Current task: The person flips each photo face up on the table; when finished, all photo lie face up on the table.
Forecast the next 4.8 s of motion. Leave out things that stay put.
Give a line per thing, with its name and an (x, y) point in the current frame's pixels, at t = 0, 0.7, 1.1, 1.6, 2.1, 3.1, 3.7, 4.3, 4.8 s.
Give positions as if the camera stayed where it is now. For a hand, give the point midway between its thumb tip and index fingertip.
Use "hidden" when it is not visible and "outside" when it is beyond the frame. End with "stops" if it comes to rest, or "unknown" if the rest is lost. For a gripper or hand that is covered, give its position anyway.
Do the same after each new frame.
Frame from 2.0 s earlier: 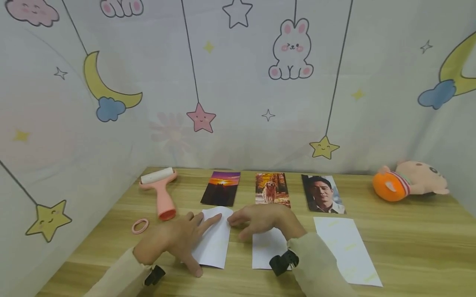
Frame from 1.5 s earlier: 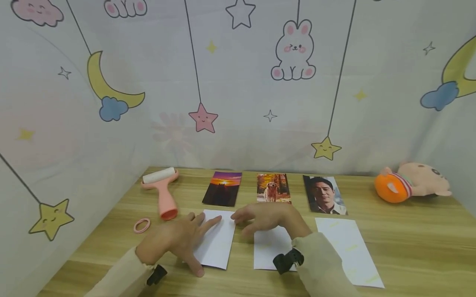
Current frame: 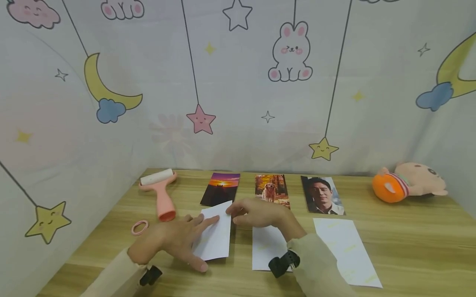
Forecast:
photo of a man with a coffee cup: (213, 233) (212, 235) (212, 234) (212, 234) (209, 233) (190, 229) (197, 242) (207, 244) (211, 244)
left hand: (210, 237) (216, 227) (223, 232) (222, 233) (217, 228) (186, 218) (189, 231) (194, 241) (195, 237)
right hand: (226, 217) (226, 211) (225, 209) (224, 209) (224, 204) (220, 222) (219, 224) (221, 226) (225, 216)

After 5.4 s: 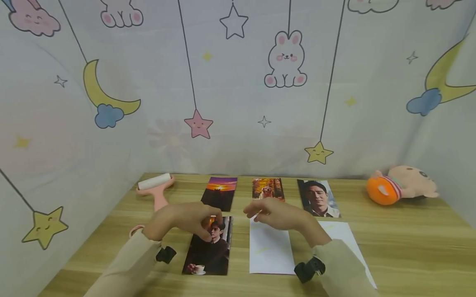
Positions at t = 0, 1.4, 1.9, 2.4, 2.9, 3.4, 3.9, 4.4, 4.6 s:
left hand: (212, 231) (252, 235) (253, 236) (259, 237) (264, 246) (264, 251) (265, 250) stops
right hand: (245, 215) (278, 220) (284, 224) (283, 224) (279, 224) (280, 222) (284, 219) (282, 217) (280, 211)

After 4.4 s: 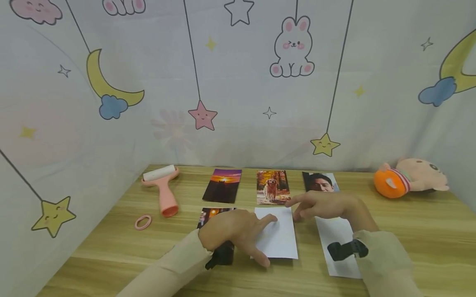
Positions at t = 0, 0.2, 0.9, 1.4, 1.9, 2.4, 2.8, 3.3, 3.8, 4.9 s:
left hand: (269, 240) (270, 239) (275, 222) (274, 219) (260, 211) (255, 218) (255, 227) (254, 228) (266, 215) (311, 234)
right hand: (287, 210) (285, 205) (280, 196) (278, 192) (279, 195) (276, 211) (278, 216) (280, 215) (287, 205) (331, 208)

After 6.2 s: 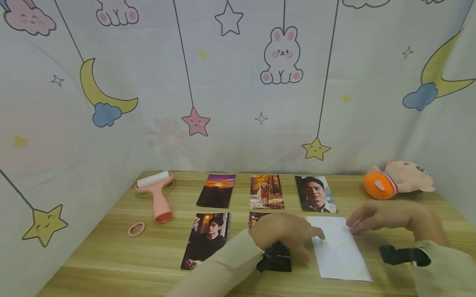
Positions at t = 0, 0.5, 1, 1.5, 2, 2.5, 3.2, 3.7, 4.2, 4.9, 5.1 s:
photo of orange autumn scenery: (337, 247) (335, 245) (336, 243) (337, 244) (334, 242) (333, 240) (335, 244) (336, 239) (334, 233) (330, 232) (327, 233)
left hand: (310, 248) (308, 245) (311, 244) (309, 242) (309, 241) (322, 244) (322, 254) (322, 250) (324, 242) (330, 231) (326, 229)
right hand: (346, 226) (341, 226) (341, 226) (344, 224) (340, 224) (338, 223) (340, 220) (345, 217) (340, 206) (330, 198) (327, 198)

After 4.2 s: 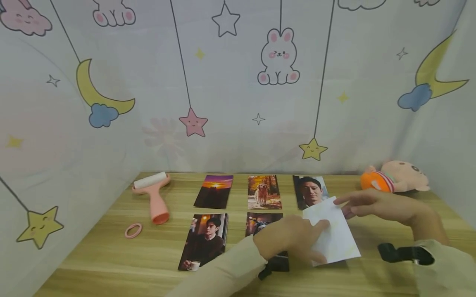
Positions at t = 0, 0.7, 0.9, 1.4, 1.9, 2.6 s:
photo of orange autumn scenery: (330, 232) (326, 231) (322, 231) (312, 230) (314, 230) hidden
left hand: (321, 241) (327, 231) (323, 229) (310, 222) (301, 223) unknown
right hand: (337, 205) (326, 197) (324, 197) (323, 196) (321, 202) unknown

